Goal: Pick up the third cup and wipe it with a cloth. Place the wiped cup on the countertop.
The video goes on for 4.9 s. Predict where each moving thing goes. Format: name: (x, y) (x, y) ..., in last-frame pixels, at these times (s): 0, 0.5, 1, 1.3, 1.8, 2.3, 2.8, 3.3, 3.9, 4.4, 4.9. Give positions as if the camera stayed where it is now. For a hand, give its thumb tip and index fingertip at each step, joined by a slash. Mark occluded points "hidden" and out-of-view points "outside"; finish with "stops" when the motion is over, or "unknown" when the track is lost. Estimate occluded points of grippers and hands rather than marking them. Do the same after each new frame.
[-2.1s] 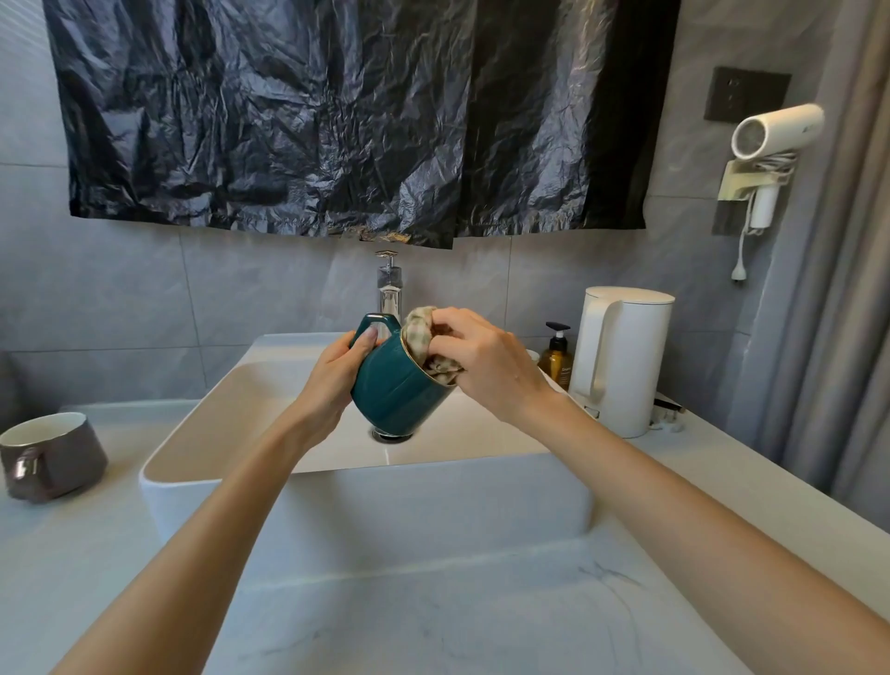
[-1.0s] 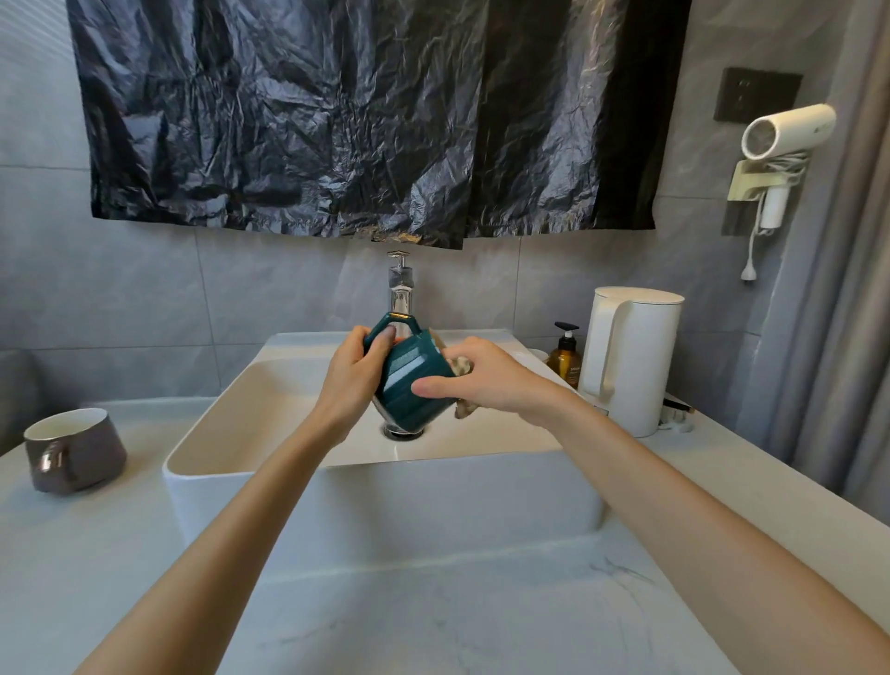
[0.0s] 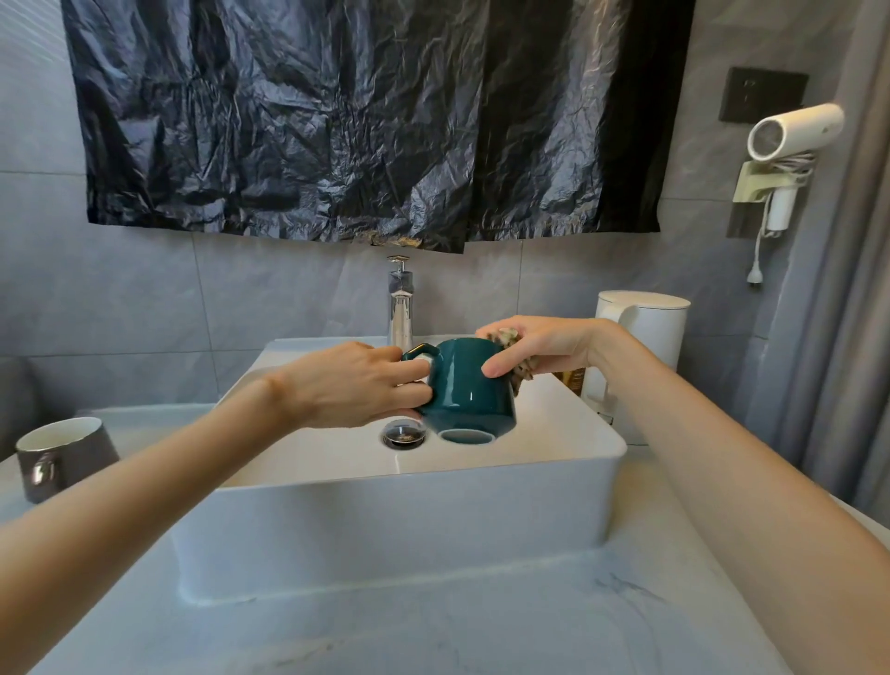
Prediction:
teal mug: (470, 390) (429, 330) (424, 385) (433, 380) (391, 356) (412, 371) (479, 360) (555, 397) (488, 466) (111, 438) outside
checkered cloth: (516, 356) (495, 319) (431, 351) (451, 359) (423, 392) (450, 370) (634, 385) (679, 550) stops
left hand: (412, 401)/(409, 394) (407, 336)/(404, 347) (417, 367)/(428, 369) (413, 370)/(415, 387) (380, 358)/(394, 371) (394, 361)/(399, 381) (438, 346)/(447, 363) (498, 370)/(495, 389) (455, 462)/(446, 455) (160, 454)/(159, 405) outside
right hand: (479, 375)/(469, 367) (500, 288)/(482, 297) (419, 338)/(405, 330) (440, 316)/(424, 316) (411, 363)/(409, 343) (445, 327)/(429, 309) (642, 367)/(628, 348) (655, 442)/(641, 434) (496, 372)/(450, 399) (205, 395)/(243, 349) outside/(65, 406)

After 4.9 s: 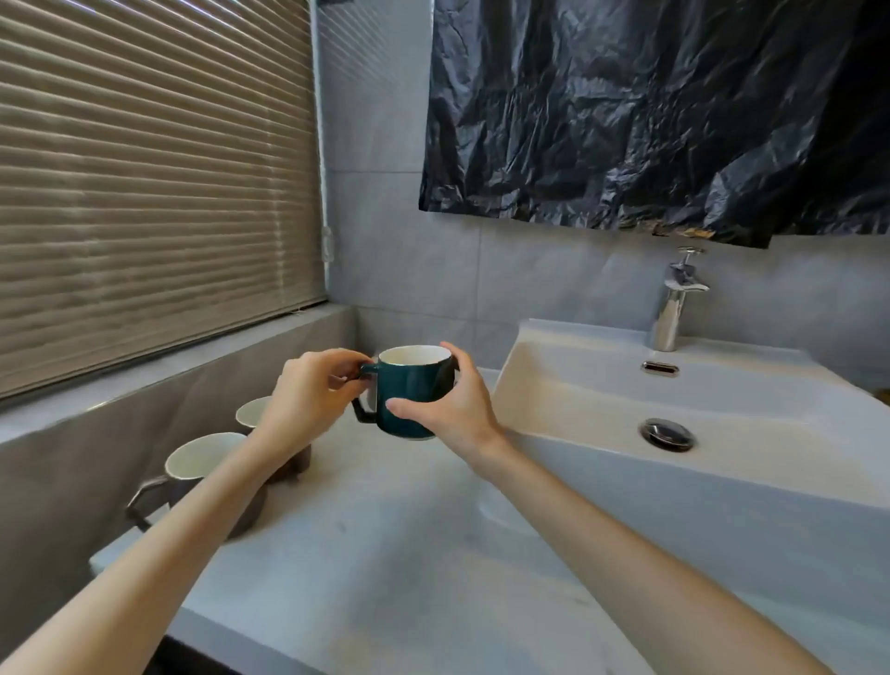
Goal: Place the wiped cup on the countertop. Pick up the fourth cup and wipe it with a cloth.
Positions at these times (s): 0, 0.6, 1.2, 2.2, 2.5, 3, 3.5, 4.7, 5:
teal mug: (414, 390) (393, 436) (353, 448) (348, 444) (348, 436) (376, 438) stops
brown mug with white interior: (392, 384) (392, 384) (392, 384) (399, 381) (395, 314) (500, 289) (633, 307) (734, 358) (734, 384)
left hand: (365, 382)/(373, 366) (343, 430)/(359, 418) (334, 405)/(341, 415) (370, 429)/(353, 393) (368, 425)/(354, 395) (437, 300)/(455, 302) (625, 305)/(609, 316) (748, 340)/(725, 352) (753, 363)/(731, 368)
right hand: (386, 407)/(437, 344) (368, 456)/(413, 401) (364, 433)/(373, 419) (402, 387)/(394, 383) (408, 326)/(398, 331) (535, 304)/(533, 320) (750, 340)/(703, 344) outside outside

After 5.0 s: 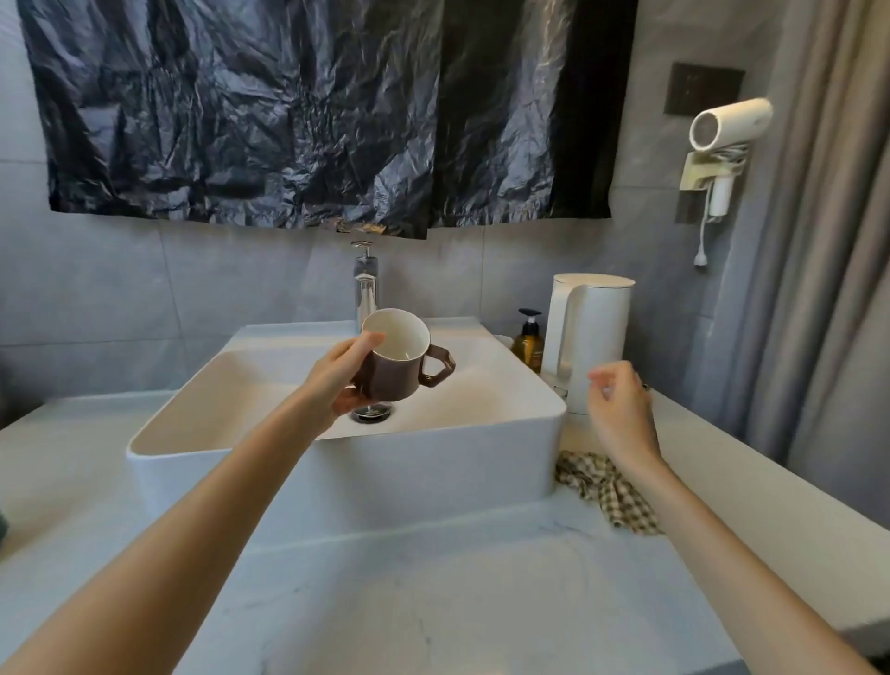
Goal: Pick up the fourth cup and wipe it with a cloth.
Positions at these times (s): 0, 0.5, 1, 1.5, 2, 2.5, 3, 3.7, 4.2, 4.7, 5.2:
checkered cloth: (608, 488) (589, 483) (473, 335) (389, 349) (388, 363) (379, 319) (377, 311) (387, 344) (416, 313) (408, 338) (366, 293)
brown mug with white interior: (392, 355) (389, 373) (374, 364) (361, 354) (362, 355) (360, 348) (359, 351) (363, 349) (393, 333) (369, 337) (364, 344)
left hand: (384, 336)/(379, 343) (383, 353)/(375, 359) (360, 342)/(360, 357) (344, 339)/(349, 350) (343, 338)/(353, 350) (339, 336)/(354, 354) (336, 335)/(356, 360) (341, 334)/(360, 354) (387, 345)/(350, 318) (389, 378)/(348, 307) (387, 389)/(342, 316)
right hand: (595, 380)/(590, 375) (593, 471)/(601, 455) (500, 290)/(516, 299) (405, 352)/(391, 308) (413, 338)/(410, 336) (401, 317)/(398, 320) (395, 321)/(397, 317) (398, 315)/(396, 313) (427, 291)/(432, 295) (419, 307)/(426, 318) (391, 306)/(376, 285)

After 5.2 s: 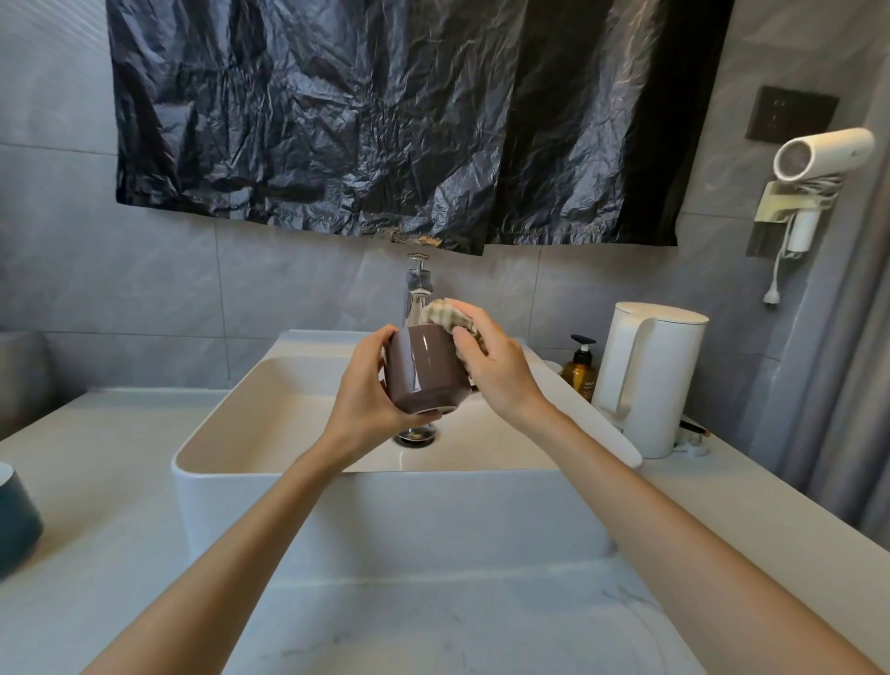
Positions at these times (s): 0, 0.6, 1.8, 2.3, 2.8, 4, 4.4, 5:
checkered cloth: (451, 320) (444, 351) (415, 350) (411, 343) (424, 339) (447, 350) (416, 340) (413, 368)
brown mug with white interior: (424, 367) (414, 369) (404, 385) (406, 382) (408, 381) (419, 370) (403, 377) (387, 381)
left hand: (446, 419)/(401, 334) (444, 411)/(397, 341) (435, 419)/(402, 351) (433, 420)/(403, 344) (438, 423)/(404, 351) (441, 415)/(404, 341) (434, 416)/(401, 347) (417, 412)/(389, 355)
right hand: (458, 329)/(442, 305) (462, 386)/(439, 347) (431, 389)/(395, 351) (432, 376)/(399, 339) (433, 382)/(417, 324) (424, 437)/(442, 334) (430, 386)/(410, 334) (408, 440)/(385, 367)

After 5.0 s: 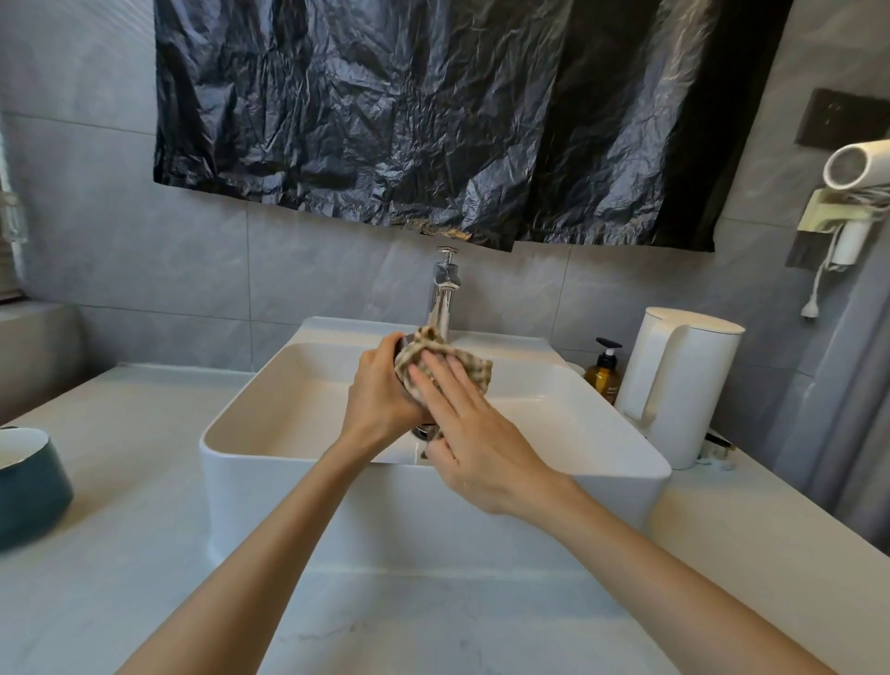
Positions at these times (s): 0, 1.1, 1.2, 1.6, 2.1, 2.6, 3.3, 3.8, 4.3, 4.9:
checkered cloth: (442, 362) (490, 382) (488, 367) (451, 333) (447, 333) (459, 371) (489, 371) (486, 376) (460, 341) (459, 332)
brown mug with white interior: (413, 373) (458, 368) (451, 369) (438, 373) (435, 375) (433, 370) (460, 367) (461, 363) (431, 367) (423, 367)
left hand: (441, 407)/(416, 348) (464, 421)/(444, 339) (462, 415)/(439, 341) (463, 417)/(438, 345) (458, 417)/(429, 348) (449, 414)/(416, 344) (478, 417)/(412, 307) (467, 412)/(448, 346) (456, 408)/(437, 352) (454, 406)/(434, 354)
right hand: (433, 434)/(414, 359) (458, 430)/(471, 325) (458, 441)/(478, 325) (466, 369)/(450, 314) (462, 374)/(448, 321) (461, 387)/(455, 332) (455, 419)/(466, 319) (462, 420)/(478, 313) (461, 381)/(451, 322) (441, 405)/(434, 329)

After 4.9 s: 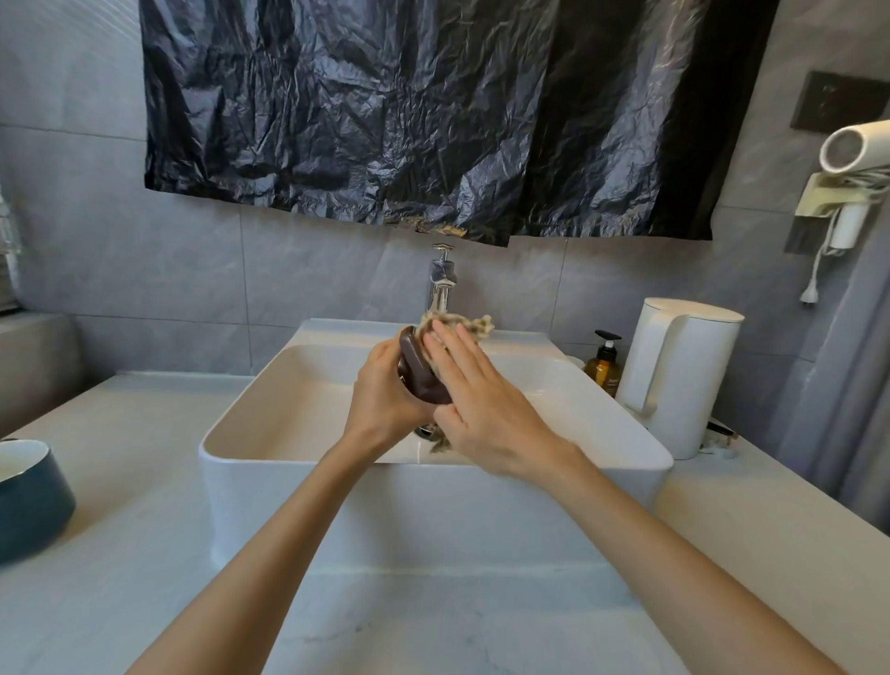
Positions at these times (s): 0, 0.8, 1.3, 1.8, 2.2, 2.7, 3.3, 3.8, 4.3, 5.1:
checkered cloth: (456, 330) (508, 393) (515, 396) (449, 330) (452, 338) (472, 385) (456, 365) (481, 346) (481, 322) (491, 313)
brown mug with white interior: (421, 366) (464, 362) (437, 363) (421, 370) (426, 375) (442, 374) (423, 358) (461, 372) (454, 354) (436, 344)
left hand: (453, 404)/(432, 352) (465, 418)/(447, 335) (465, 402)/(422, 337) (448, 401)/(424, 347) (453, 418)/(424, 339) (450, 422)/(432, 337) (428, 391)/(401, 322) (437, 341)/(422, 304) (443, 294)/(436, 299) (410, 292)/(425, 312)
right hand: (440, 404)/(431, 328) (470, 423)/(470, 316) (523, 379)/(505, 328) (438, 376)/(423, 316) (454, 373)/(440, 317) (473, 344)/(477, 346) (465, 337)/(470, 348) (467, 320)/(471, 319) (456, 292)/(466, 301) (517, 263)/(526, 281)

